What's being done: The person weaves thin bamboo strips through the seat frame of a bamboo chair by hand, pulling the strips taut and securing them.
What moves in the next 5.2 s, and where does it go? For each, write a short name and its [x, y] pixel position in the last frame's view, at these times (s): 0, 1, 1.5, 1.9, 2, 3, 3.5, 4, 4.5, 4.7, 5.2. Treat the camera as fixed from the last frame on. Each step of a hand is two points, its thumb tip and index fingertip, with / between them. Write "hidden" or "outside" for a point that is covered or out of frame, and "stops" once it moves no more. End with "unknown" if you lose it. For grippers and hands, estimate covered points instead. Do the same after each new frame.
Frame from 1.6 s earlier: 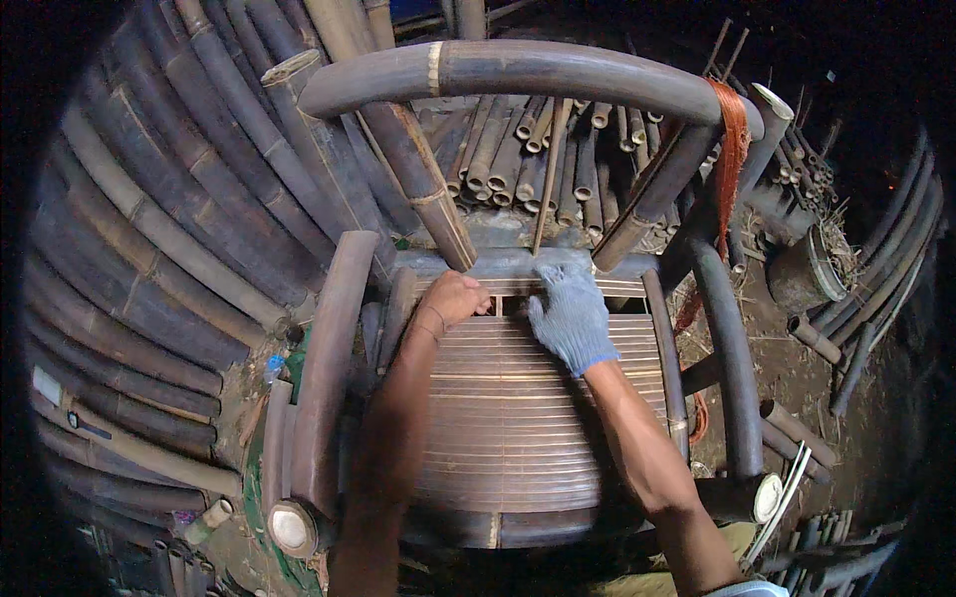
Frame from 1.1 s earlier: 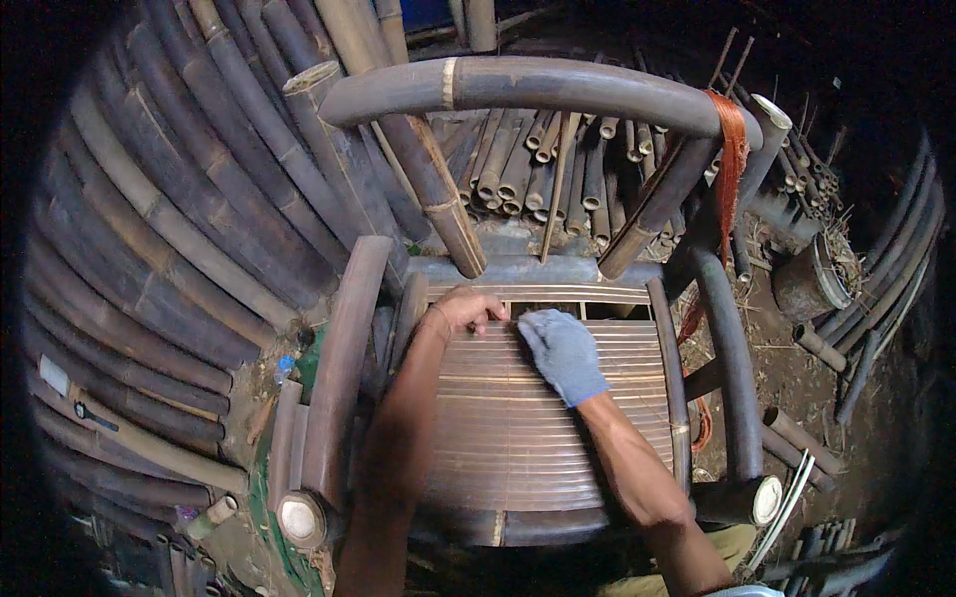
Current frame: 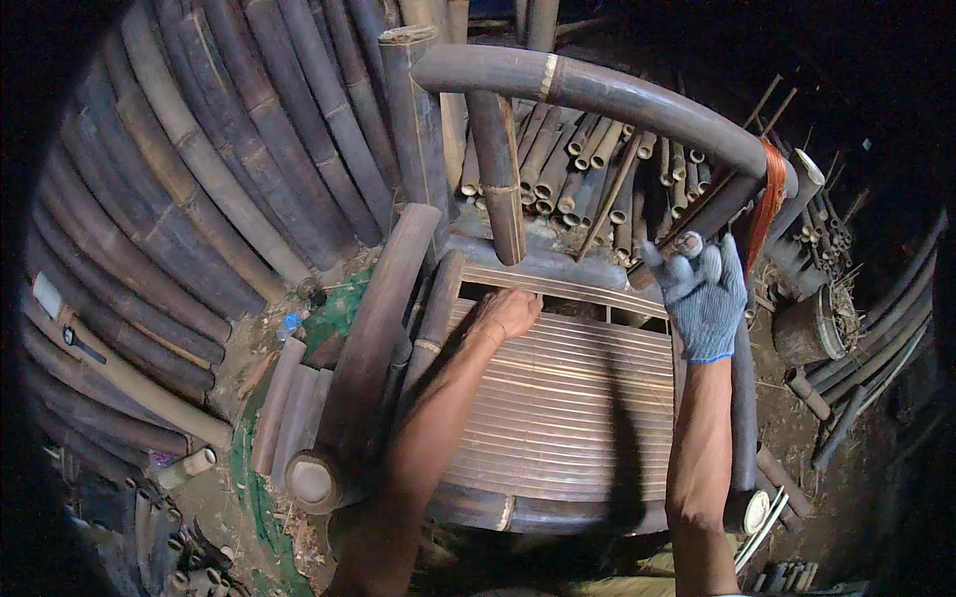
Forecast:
thin orange binding strand: hidden hidden hidden hidden hidden [650, 381] [545, 339] [626, 349] [563, 312] [574, 306] [638, 351]
left hand: [540, 298]/[531, 303] [527, 315]/[532, 300] [546, 311]/[540, 301] [541, 265]/[544, 268] [536, 273]/[540, 274] [565, 325]/[567, 329] [520, 280]/[525, 279] [520, 277]/[522, 272] [483, 267]/[486, 266] [482, 267]/[483, 265] [496, 272]/[499, 269]
right hand: [720, 238]/[687, 242] [611, 381]/[620, 390] [746, 343]/[721, 348] [808, 198]/[789, 189] [799, 184]/[781, 168] [610, 323]/[554, 356] [577, 343]/[555, 393] [531, 391]/[539, 397] [641, 336]/[627, 337] [663, 336]/[665, 315] [756, 370]/[744, 339]

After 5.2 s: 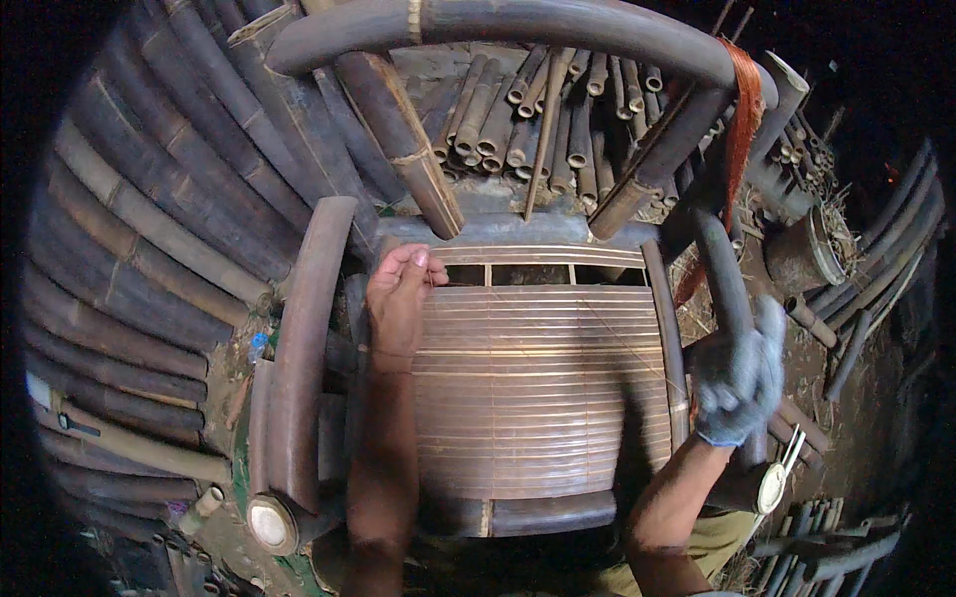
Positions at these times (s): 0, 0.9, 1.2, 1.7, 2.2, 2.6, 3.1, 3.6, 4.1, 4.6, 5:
thin orange binding strand: [600, 321] [529, 275] [475, 279] [536, 295] [527, 304] [549, 304] [515, 313] [533, 320] [505, 291] [519, 283] [513, 301]
left hand: [418, 254]/[424, 248] [447, 294]/[455, 276] [458, 305]/[464, 297] [470, 323]/[500, 299] [484, 319]/[491, 312] [524, 307]/[520, 303] [491, 296]/[497, 294] [498, 300]/[503, 301] [501, 293]/[502, 282] [502, 293]/[510, 283] [499, 291]/[511, 290]
right hand: [757, 328]/[736, 286] [615, 296]/[602, 283] [620, 288]/[606, 283] [632, 285]/[617, 282] [607, 287]/[598, 285] [625, 283]/[615, 275] [510, 345]/[505, 328] [567, 312]/[561, 297] [507, 348]/[501, 337] [501, 350]/[498, 338] [497, 360]/[492, 347]

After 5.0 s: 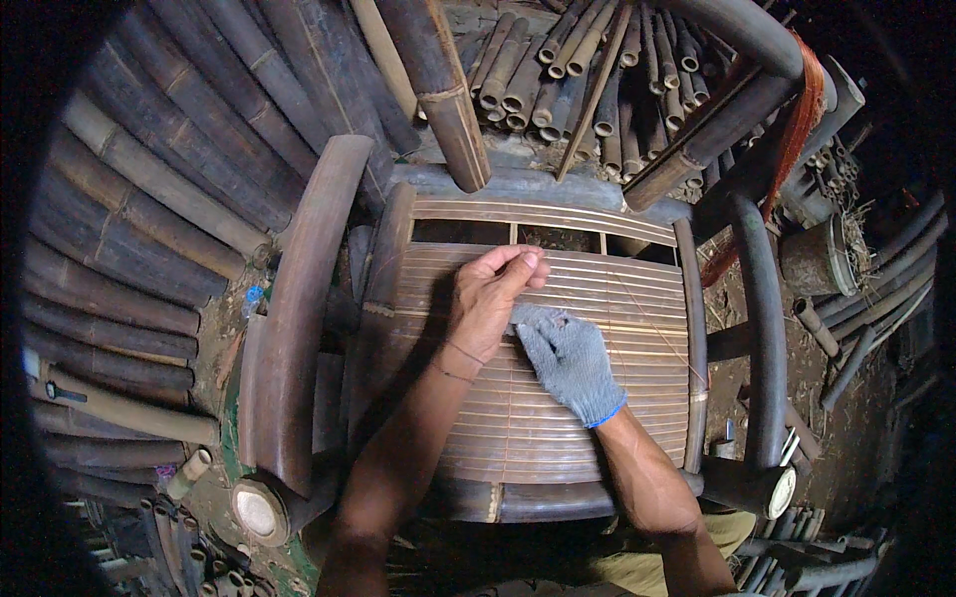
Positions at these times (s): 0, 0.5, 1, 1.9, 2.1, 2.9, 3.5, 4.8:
thin orange binding strand: [544, 266] [524, 358] [554, 294] [532, 263] [532, 271] [533, 269] [535, 262] [577, 350]
left hand: [531, 254]/[542, 254] [529, 279]/[530, 280] [539, 303]/[534, 303] [524, 263]/[532, 267] [525, 272]/[526, 263] [526, 277]/[525, 273] [524, 265]/[523, 259] [529, 279]/[536, 272]
right hand: [521, 330]/[516, 315] [588, 310]/[627, 242] [556, 313]/[563, 268] [533, 264]/[536, 268] [535, 273]/[539, 283] [535, 273]/[543, 278] [546, 266]/[551, 259] [568, 476]/[599, 420]

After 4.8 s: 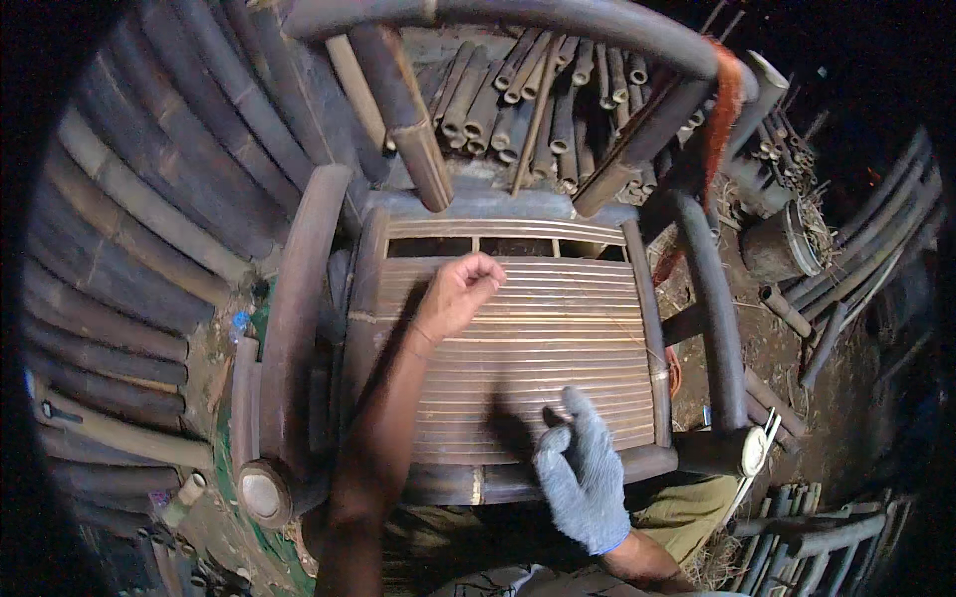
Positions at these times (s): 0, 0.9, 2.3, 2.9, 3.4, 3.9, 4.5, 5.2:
bundle of orange binding strands: [723, 116] [706, 114] [703, 128] [699, 126] [694, 124] [701, 126] [661, 122] [712, 143]
thin orange binding strand: hidden hidden hidden hidden hidden hidden [720, 289] [657, 430]
left hand: [490, 281]/[496, 275] [524, 441]/[514, 416] [703, 152]/[696, 152] [693, 157]/[690, 159] [687, 152]/[685, 160] [690, 157]/[686, 159] [659, 150]/[639, 155] [716, 364]/[685, 375]
right hand: [538, 442]/[560, 392] [716, 159]/[730, 144] [704, 193]/[711, 173] [723, 183]/[707, 181] [736, 188]/[719, 179] [714, 184]/[701, 184] [790, 438]/[788, 418] [627, 490]/[608, 468]

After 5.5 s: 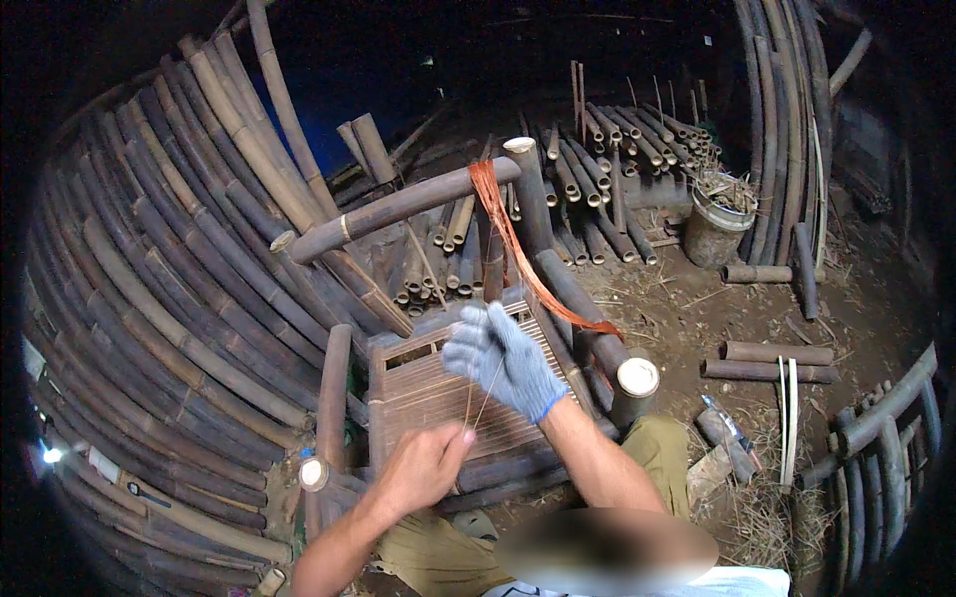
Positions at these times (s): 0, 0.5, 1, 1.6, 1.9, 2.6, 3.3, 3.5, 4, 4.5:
thin orange binding strand: [481, 403] [443, 436] [534, 448] [489, 483] [477, 460] [518, 449] [508, 440] [515, 434] [521, 456] [450, 441]
left hand: [467, 433]/[456, 446] [313, 548]/[318, 554] [314, 559]/[309, 545] [442, 355]/[456, 357] [289, 361]/[299, 349] [515, 455]/[523, 459] [502, 438]/[510, 431] [497, 432]/[515, 427] [498, 443]/[513, 443] [375, 441]/[388, 447]
right hand: [502, 309]/[473, 316] [533, 317]/[523, 334] [496, 476]/[504, 482] [531, 581]/[533, 579] [616, 522]/[618, 516] [530, 452]/[523, 451] [514, 478]/[507, 475] [515, 479]/[510, 482] [511, 489]/[512, 489] [526, 439]/[535, 423]

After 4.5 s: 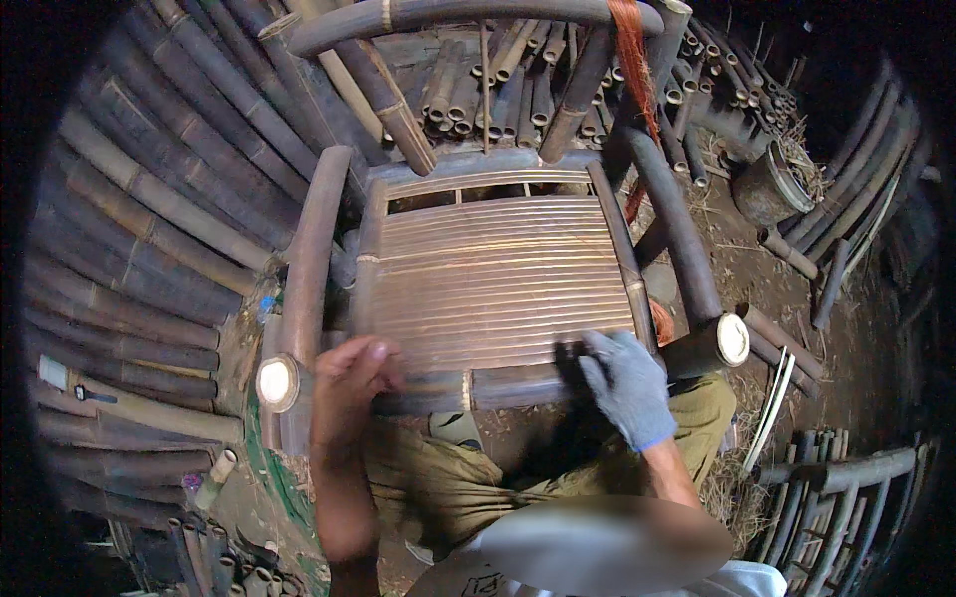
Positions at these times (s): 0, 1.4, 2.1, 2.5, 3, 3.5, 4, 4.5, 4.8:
thin orange binding strand: [485, 352] [468, 346] [492, 324] [501, 324] [499, 338] [476, 309] [495, 340] stops
left hand: [377, 341]/[393, 348] [469, 346]/[476, 357] [486, 328]/[486, 336] [488, 336]/[488, 340] [502, 356]/[504, 343] [472, 335]/[470, 324] [483, 344]/[483, 339] [481, 343]/[483, 338] [488, 355]/[492, 348]
right hand: [581, 366]/[593, 345] [474, 347]/[458, 328] [500, 335]/[484, 301] [515, 328]/[521, 325] [514, 359]/[522, 358] [485, 335]/[484, 324] [513, 338]/[509, 319] [513, 337]/[515, 330] [515, 365]/[519, 366]

